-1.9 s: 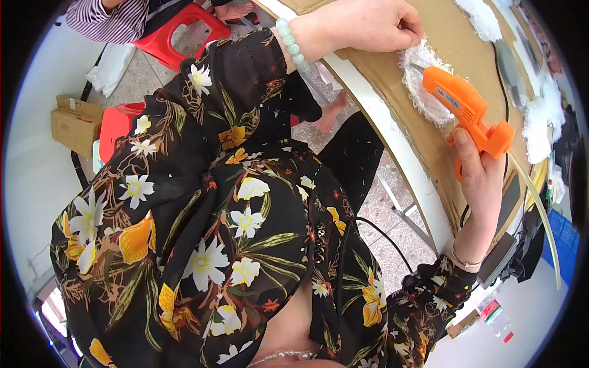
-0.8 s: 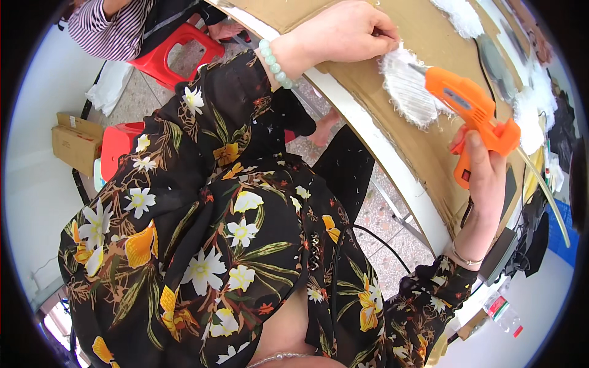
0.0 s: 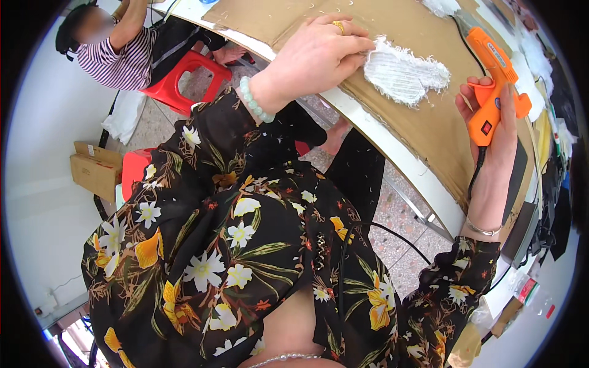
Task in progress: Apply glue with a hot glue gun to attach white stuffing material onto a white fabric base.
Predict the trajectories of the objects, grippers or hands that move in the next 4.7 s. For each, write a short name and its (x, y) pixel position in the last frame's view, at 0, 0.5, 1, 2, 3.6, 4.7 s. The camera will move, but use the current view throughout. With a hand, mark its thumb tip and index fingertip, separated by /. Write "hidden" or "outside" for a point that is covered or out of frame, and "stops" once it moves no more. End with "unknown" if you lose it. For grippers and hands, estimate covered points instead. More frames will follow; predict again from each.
orange hot glue gun: (498, 70) (494, 65) (487, 61) (438, 71) (440, 84) (469, 91)
left hand: (358, 56)/(368, 45) (355, 42)/(375, 21) (349, 33)/(375, 21) (359, 61)/(364, 50) (362, 63)/(369, 51) (381, 51)/(375, 46)
right hand: (506, 85)/(482, 78) (503, 79)/(477, 71) (495, 79)/(471, 72) (438, 95)/(435, 84) (440, 109)/(443, 102) (473, 117)/(470, 109)

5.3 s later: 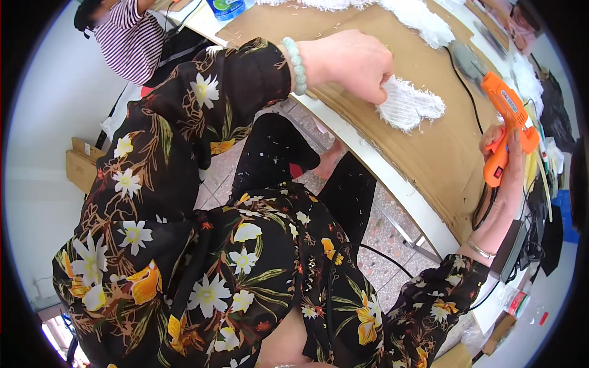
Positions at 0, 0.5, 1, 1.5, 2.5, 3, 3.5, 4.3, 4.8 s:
orange hot glue gun: (509, 107) (504, 98) (498, 91) (498, 97) (495, 89) (496, 94) (486, 94) (458, 89) (457, 91)
fluffy white fabric piece: (408, 104) (406, 92) (383, 58) (391, 64) stops
left hand: (380, 91)/(367, 81) (394, 63)/(382, 54) (356, 34)/(363, 22) (357, 25)/(368, 15) (390, 34)/(417, 35) (395, 35)/(425, 36) (340, 35)/(341, 24) (373, 120)/(380, 96) (375, 118)/(381, 99)
right hand: (513, 127)/(498, 123) (509, 113)/(492, 116) (505, 104)/(489, 107) (504, 113)/(487, 112) (505, 110)/(487, 111) (504, 111)/(487, 110) (492, 108)/(474, 108) (464, 109)/(459, 101) (461, 110)/(459, 114)

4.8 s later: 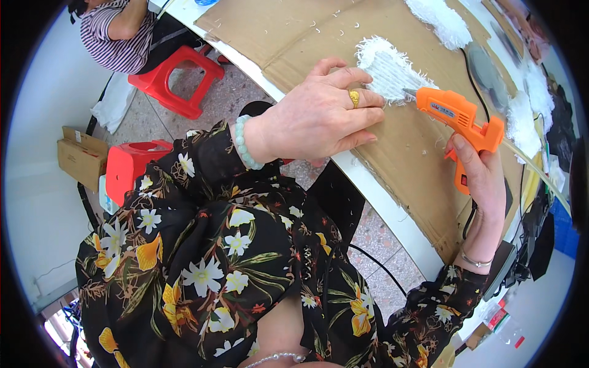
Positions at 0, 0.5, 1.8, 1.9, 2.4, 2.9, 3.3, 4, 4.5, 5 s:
orange hot glue gun: (457, 114) (461, 124) (454, 122) (453, 120) (442, 113) (444, 104) (439, 106) (429, 94) (424, 86) (434, 98)
left hand: (368, 135)/(377, 116) (366, 144)/(381, 124) (374, 140)/(380, 124) (374, 140)/(380, 123) (376, 139)/(378, 126) stops
right hand: (458, 136)/(455, 136) (460, 148)/(461, 143) (453, 148)/(454, 136) (452, 147)/(453, 134) (444, 138)/(445, 137) (444, 131)/(444, 129) (439, 130)/(442, 130) (430, 118)/(432, 121) (424, 111)/(426, 110) (436, 124)/(437, 119)

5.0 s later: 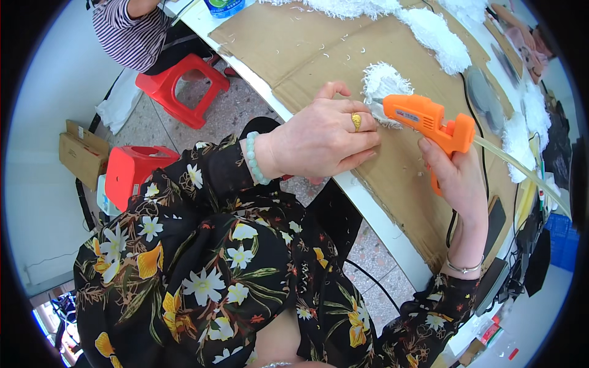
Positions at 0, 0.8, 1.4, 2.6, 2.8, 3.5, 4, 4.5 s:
orange hot glue gun: (424, 117) (431, 118) (427, 111) (492, 105) (498, 113) (488, 114) (480, 97) (444, 58)
left hand: (364, 151)/(374, 143) (370, 153)/(374, 144) (369, 151)/(373, 141) (363, 145)/(375, 139) (370, 195)/(387, 192) (352, 206)/(381, 193) (328, 96)/(336, 76) (360, 123)/(357, 87)
right hand: (425, 139)/(427, 136) (430, 143)/(432, 137) (425, 135)/(427, 130) (491, 111)/(476, 113) (493, 109)/(479, 108) (490, 121)/(477, 118) (485, 113)/(470, 110) (446, 63)/(428, 59)

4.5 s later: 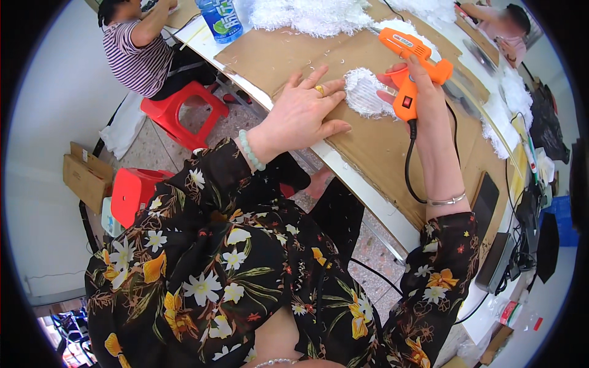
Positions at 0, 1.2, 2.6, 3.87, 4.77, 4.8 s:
left hand: (345, 125)/(340, 94) (356, 98)/(372, 90) (350, 145)/(355, 107) (356, 139)/(360, 96) (356, 158)/(369, 117) (356, 154)/(368, 116)
right hand: (413, 58)/(399, 58) (409, 64)/(396, 65) (412, 64)/(398, 67) (407, 63)/(392, 69) stops

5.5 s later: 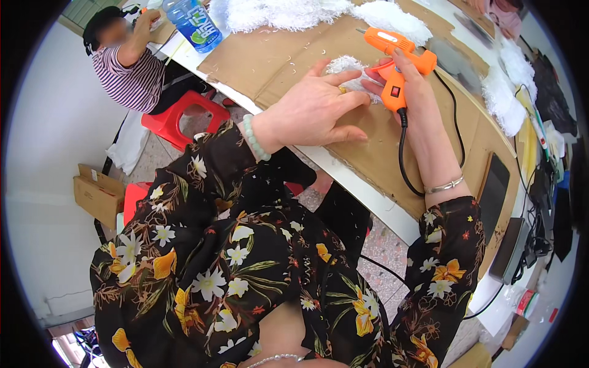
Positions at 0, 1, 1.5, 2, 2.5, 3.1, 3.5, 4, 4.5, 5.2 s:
orange hot glue gun: (397, 48) (395, 56) (411, 42) (409, 45) (416, 48) (463, 48) (467, 59) (455, 58) (450, 56) (422, 33)
fluffy white fabric piece: (355, 80) (362, 82) (363, 83) (365, 87) (368, 88) (380, 93) (400, 103) (368, 85) (369, 83) (371, 78)
left hand: (362, 137)/(365, 102) (351, 137)/(354, 103) (342, 95)/(346, 74) (350, 79)/(359, 61) (358, 90)/(369, 68) (374, 90)/(385, 73) (396, 104)/(406, 85) (382, 121)/(406, 105) (372, 97)/(391, 89) (369, 55)/(381, 28)
right hand: (399, 50)/(383, 58) (392, 58)/(382, 68) (409, 49)/(394, 54) (407, 50)/(394, 53) (415, 48)/(401, 55) (466, 50)/(452, 45) (459, 55)/(449, 51) (452, 56)/(440, 54) (447, 56)/(435, 59) (402, 56)/(406, 46)

